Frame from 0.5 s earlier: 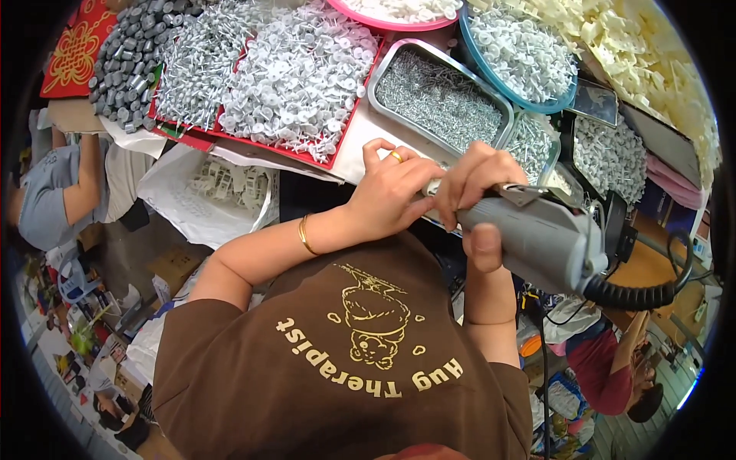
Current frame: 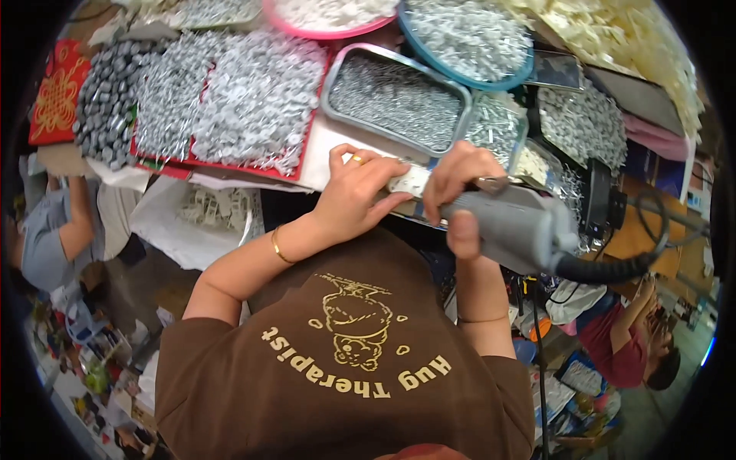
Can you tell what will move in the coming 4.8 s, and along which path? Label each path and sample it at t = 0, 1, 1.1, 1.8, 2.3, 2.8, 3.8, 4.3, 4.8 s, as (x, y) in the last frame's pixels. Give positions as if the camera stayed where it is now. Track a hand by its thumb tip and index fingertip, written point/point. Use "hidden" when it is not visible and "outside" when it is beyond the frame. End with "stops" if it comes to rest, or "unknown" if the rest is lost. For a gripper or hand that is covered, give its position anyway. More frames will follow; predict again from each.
gray electric screwdriver: (506, 228) (603, 128) stops
white plastic gearbox assembly: (411, 181) (249, 172) (243, 180) hidden hidden hidden hidden hidden hidden
white plastic gearbox shell: hidden hidden hidden hidden (240, 48) (424, 187) (426, 187) (416, 185) (414, 183)
thin metal pin: hidden hidden hidden hidden hidden (471, 189) (441, 196) (426, 199) (426, 199)
left hand: (403, 199)/(403, 170) (227, 174)/(229, 144) (221, 182)/(227, 152) outside (244, 48)/(249, 33) (413, 215)/(418, 188) (406, 197)/(407, 187) (396, 191)/(401, 173) (240, 70)/(233, 70)
right hand: (443, 222)/(448, 188) (560, 207)/(566, 204) (558, 208)/(566, 205) (568, 174)/(573, 166) (575, 185)/(569, 172) (517, 178)/(485, 178) (420, 220)/(423, 210) (495, 166)/(504, 168) (506, 173)/(510, 176)

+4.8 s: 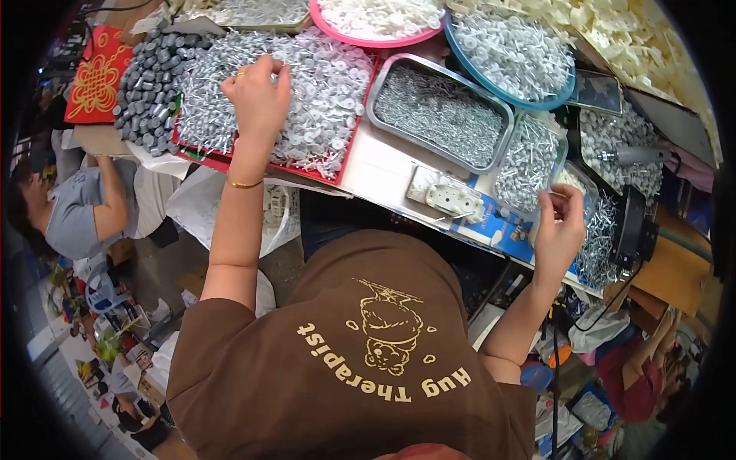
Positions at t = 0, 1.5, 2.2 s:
left hand: (288, 71)/(281, 71) (394, 76)/(395, 70) (428, 129)/(434, 119)
right hand: (544, 195)/(547, 199) (542, 83)/(549, 88) (487, 142)/(488, 139)

